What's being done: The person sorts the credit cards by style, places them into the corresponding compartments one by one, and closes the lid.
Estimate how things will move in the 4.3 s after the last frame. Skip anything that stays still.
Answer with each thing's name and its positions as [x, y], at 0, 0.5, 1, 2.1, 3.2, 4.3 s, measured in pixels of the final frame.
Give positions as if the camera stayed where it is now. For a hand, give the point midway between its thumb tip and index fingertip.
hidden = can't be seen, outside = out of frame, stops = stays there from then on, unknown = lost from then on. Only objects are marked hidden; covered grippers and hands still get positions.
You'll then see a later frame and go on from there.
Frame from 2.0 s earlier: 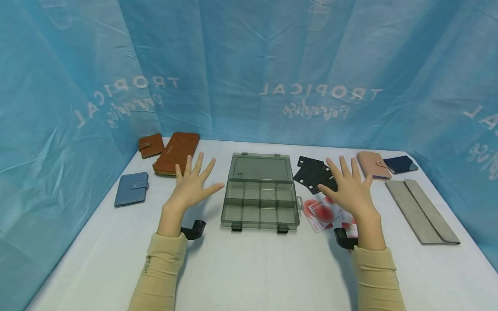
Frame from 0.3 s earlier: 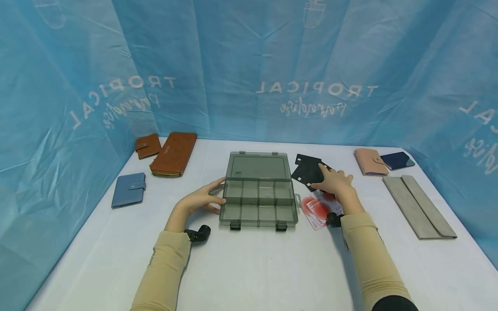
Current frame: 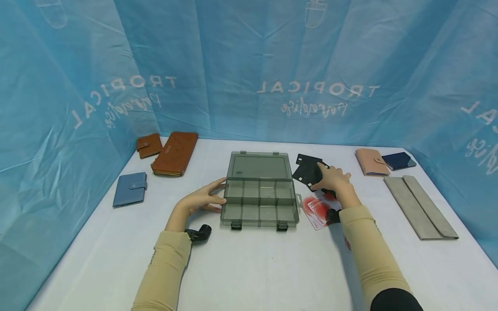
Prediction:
black credit card: [310, 174] [311, 170] [301, 165] [244, 190] [242, 195] [242, 195]
right hand: [310, 175] [311, 163] [302, 153] [246, 184] [289, 160] [308, 164]

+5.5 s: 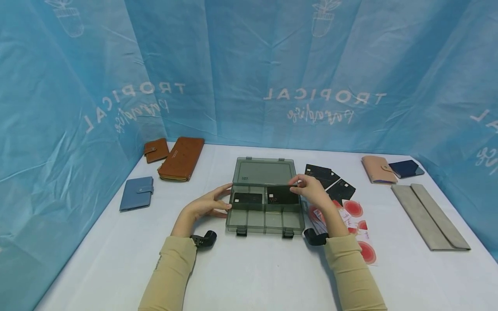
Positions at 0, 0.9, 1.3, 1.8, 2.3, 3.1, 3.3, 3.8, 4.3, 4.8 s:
black credit card: [317, 170] [317, 170] [317, 170] [317, 171] [311, 180] [305, 168] [286, 171] [254, 190] [246, 199] [248, 200]
right hand: [284, 186] [283, 194] [302, 177] [317, 171] [311, 180] [305, 164] [287, 165] [256, 183] [250, 191] [259, 187]

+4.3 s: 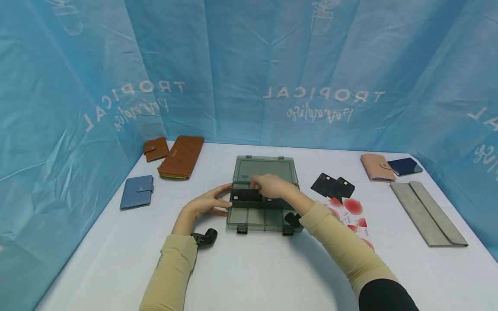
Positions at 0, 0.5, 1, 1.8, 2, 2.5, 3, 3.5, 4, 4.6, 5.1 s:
black credit card: [333, 188] [333, 188] [333, 189] [334, 179] [329, 176] [307, 167] [281, 194] [281, 196] stops
right hand: [251, 190] [259, 185] [319, 179] [331, 177] [329, 171] [307, 166] [283, 189] [281, 190] [294, 180] [320, 181] [321, 182]

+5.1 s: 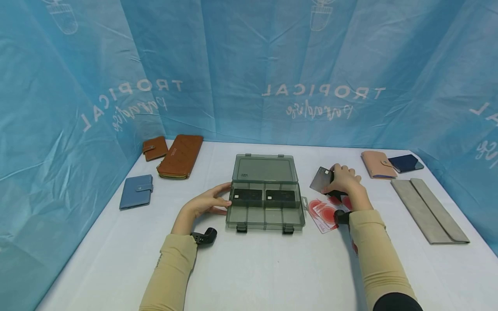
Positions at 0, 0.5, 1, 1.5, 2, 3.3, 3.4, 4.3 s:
black credit card: [322, 180] [316, 175] [291, 168] [258, 183] [248, 195] stops
black credit card: [342, 188] [342, 188] [342, 188] [342, 188] [342, 188] [342, 186] [342, 186] [316, 178]
right hand: [321, 181] [315, 169] [292, 165] [259, 176] [251, 188] [315, 185] [321, 191] [320, 184]

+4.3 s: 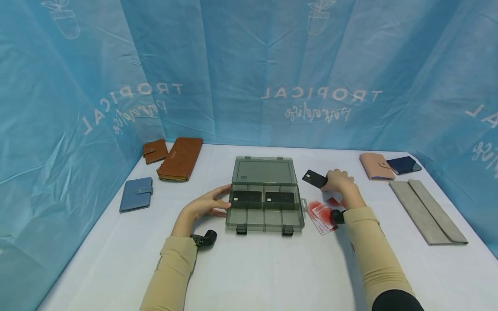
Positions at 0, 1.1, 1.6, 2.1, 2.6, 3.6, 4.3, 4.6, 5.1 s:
black credit card: [315, 180] [289, 183] [280, 197] stops
red and white card: hidden hidden hidden hidden hidden [327, 194] [299, 181] [268, 195] [248, 214]
right hand: [319, 185] [294, 176] [282, 191] [283, 191] [306, 195] [327, 191] [296, 168] [262, 184] [243, 204]

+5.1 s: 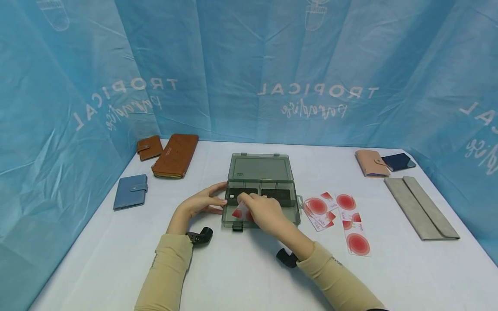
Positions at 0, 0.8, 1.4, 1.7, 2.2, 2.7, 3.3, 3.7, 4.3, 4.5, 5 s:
red and white card: [321, 206] [321, 206] [321, 206] [320, 205] [320, 205] [321, 199] [300, 183] [280, 200] [278, 215] stops
right hand: [239, 202] [242, 208] [249, 208] [282, 196] [311, 206] [314, 193] [299, 173] [282, 194] [280, 209] [281, 209] [302, 194]

